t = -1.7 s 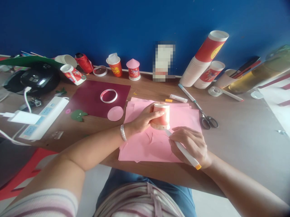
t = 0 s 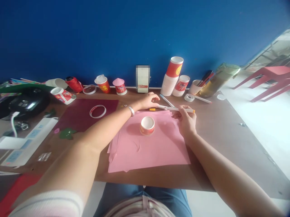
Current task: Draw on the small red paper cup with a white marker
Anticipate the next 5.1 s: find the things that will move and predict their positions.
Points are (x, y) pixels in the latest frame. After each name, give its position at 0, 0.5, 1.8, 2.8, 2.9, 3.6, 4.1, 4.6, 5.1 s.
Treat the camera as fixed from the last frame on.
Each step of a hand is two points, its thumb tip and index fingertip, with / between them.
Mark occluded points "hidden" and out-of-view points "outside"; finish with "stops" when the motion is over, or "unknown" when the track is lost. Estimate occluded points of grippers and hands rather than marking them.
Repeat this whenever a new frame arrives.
white marker with orange end: (179, 109) (174, 110) (167, 113) (157, 109) stops
white marker with green end: (167, 101) (167, 101) (167, 101) (166, 100) (164, 98) (151, 110) (150, 110) (172, 99) (171, 107)
orange marker cap: (153, 109) (152, 108) (153, 110) (147, 108) stops
left hand: (159, 106)/(159, 102) (153, 110)/(150, 106) (151, 110)/(152, 111) (146, 109)/(146, 108) (144, 106)/(147, 102) (142, 112)/(141, 113) (143, 112)/(141, 112) (135, 109)/(135, 112) (139, 137)/(145, 113)
right hand: (179, 105)/(179, 109) (173, 108)/(173, 111) (166, 112)/(167, 113) (164, 102)/(168, 102) (166, 101)/(167, 101) (155, 111)/(154, 111) (156, 110)/(155, 112) (176, 97)/(179, 98) (171, 104)/(176, 107)

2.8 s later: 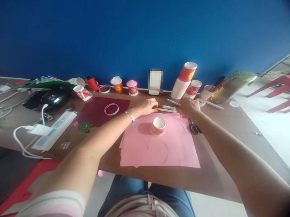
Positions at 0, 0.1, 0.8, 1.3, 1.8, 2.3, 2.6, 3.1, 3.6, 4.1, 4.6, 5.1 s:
small red paper cup: (159, 126) (159, 126) (159, 126) (159, 126) (159, 126) (159, 126) (158, 125) (152, 122) stops
white marker with green end: (175, 103) (173, 101) (161, 112) (161, 111) (184, 102) (182, 109) (182, 107) (173, 136) (166, 149) (169, 148) (169, 144) (168, 143)
left hand: (156, 110)/(156, 109) (155, 107)/(157, 104) (153, 113)/(151, 114) (154, 112)/(151, 113) (146, 109)/(145, 112) (150, 136)/(156, 114) (162, 128)/(163, 120) (151, 119)/(156, 117) (152, 120)/(156, 117) (156, 119)/(156, 119) (158, 120)/(156, 118) (158, 120)/(157, 118)
right hand: (174, 105)/(178, 106) (176, 104)/(177, 104) (166, 112)/(164, 113) (167, 112)/(165, 114) (188, 101)/(190, 101) (182, 106)/(187, 110) (186, 104)/(187, 108) (165, 137)/(169, 139) (158, 150)/(157, 149) (160, 146)/(156, 141) (161, 138)/(160, 138) (161, 138)/(159, 137)

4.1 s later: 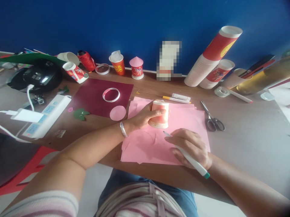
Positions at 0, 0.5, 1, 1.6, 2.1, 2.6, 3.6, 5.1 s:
white marker with green end: (188, 156) (185, 147) (185, 147) (185, 147) (184, 146) (185, 147) (185, 148) (183, 146)
right hand: (172, 147)/(166, 140) (171, 135)/(171, 136) stops

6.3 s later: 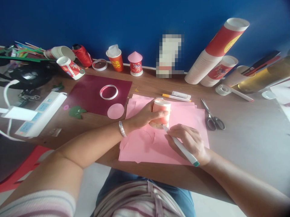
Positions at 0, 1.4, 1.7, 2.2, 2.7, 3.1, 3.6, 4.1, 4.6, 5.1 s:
white marker with green end: (181, 146) (182, 146) (183, 146) (182, 147) (183, 153) (182, 149) (181, 147) (181, 150) (181, 147) (185, 148)

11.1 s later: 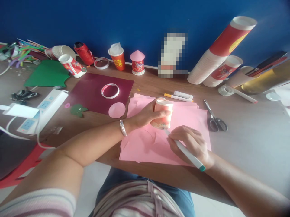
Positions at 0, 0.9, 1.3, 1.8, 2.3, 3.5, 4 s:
left hand: (173, 114)/(168, 113) (173, 112)/(169, 109) (173, 113)/(169, 108) (173, 114)/(169, 108) (172, 113)/(169, 110) (171, 112)/(167, 106) (167, 105)/(169, 104)
right hand: (171, 136)/(171, 140) (172, 135)/(171, 138) (171, 136)/(170, 139) (171, 135)/(170, 138) (170, 136)/(170, 141) (169, 142)/(169, 147) (166, 141)/(167, 145)

